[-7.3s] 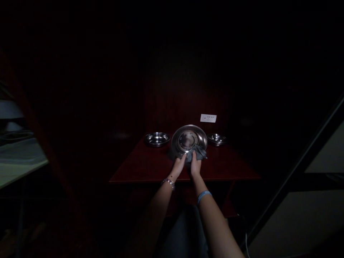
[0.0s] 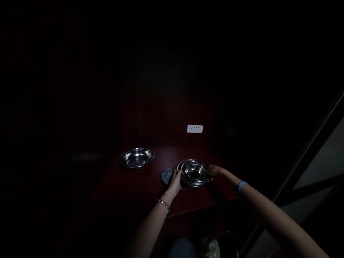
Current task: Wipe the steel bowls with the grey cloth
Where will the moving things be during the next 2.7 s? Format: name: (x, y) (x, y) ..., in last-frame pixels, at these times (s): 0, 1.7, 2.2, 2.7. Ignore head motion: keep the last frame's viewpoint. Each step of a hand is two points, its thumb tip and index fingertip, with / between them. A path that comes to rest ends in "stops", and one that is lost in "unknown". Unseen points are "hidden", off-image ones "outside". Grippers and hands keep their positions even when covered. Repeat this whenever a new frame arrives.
steel bowl: (193, 174) (198, 172) (202, 162) (206, 152)
stack of steel bowls: (194, 173) (198, 174) (202, 163) (206, 153)

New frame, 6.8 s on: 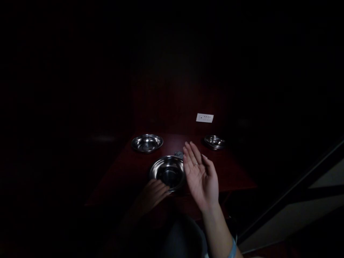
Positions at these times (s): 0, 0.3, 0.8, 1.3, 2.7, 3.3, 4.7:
grey cloth: (180, 155) (180, 155) (180, 155) (188, 159) (191, 161) (191, 161) (176, 167)
right hand: (204, 157)/(191, 144) (208, 156)/(197, 146) (190, 160)/(187, 154) (193, 163)/(188, 162) (211, 164)/(204, 155) (203, 163)/(203, 155) (186, 179)/(180, 168)

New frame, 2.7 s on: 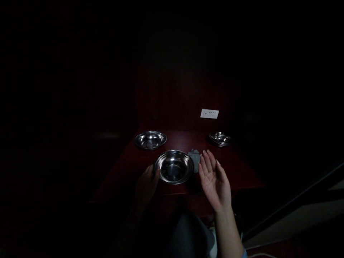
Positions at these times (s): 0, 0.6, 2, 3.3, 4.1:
steel bowl: (174, 167) (174, 167) (176, 168) (181, 163) (180, 162)
grey cloth: (195, 158) (195, 158) (179, 164) (204, 171) (205, 164)
left hand: (159, 168)/(160, 169) (158, 169)/(159, 169) (161, 166)/(165, 163) (168, 163)/(169, 158) (166, 163)/(167, 159)
right hand: (217, 162)/(209, 152) (208, 161)/(208, 152) (190, 177)/(184, 165) (219, 170)/(214, 164) (214, 165)/(205, 159)

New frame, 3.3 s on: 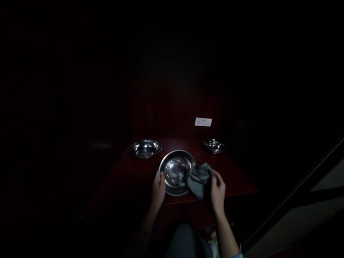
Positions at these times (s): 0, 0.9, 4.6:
steel bowl: (177, 172) (176, 171) (186, 163)
grey cloth: (199, 180) (201, 172) (196, 176)
left hand: (164, 173)/(165, 168) (162, 173)/(163, 169) (180, 178)/(171, 166)
right hand: (214, 178)/(210, 172) (210, 173)/(201, 168) (194, 172)/(191, 170)

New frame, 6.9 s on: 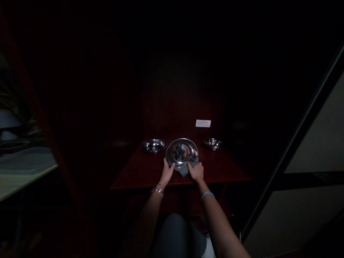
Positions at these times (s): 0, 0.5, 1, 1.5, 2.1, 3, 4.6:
left hand: (175, 162)/(170, 154) (177, 163)/(171, 154) (177, 163)/(170, 154) (177, 162)/(169, 154) (177, 162)/(170, 154) (183, 167)/(182, 159) (182, 166)/(183, 166)

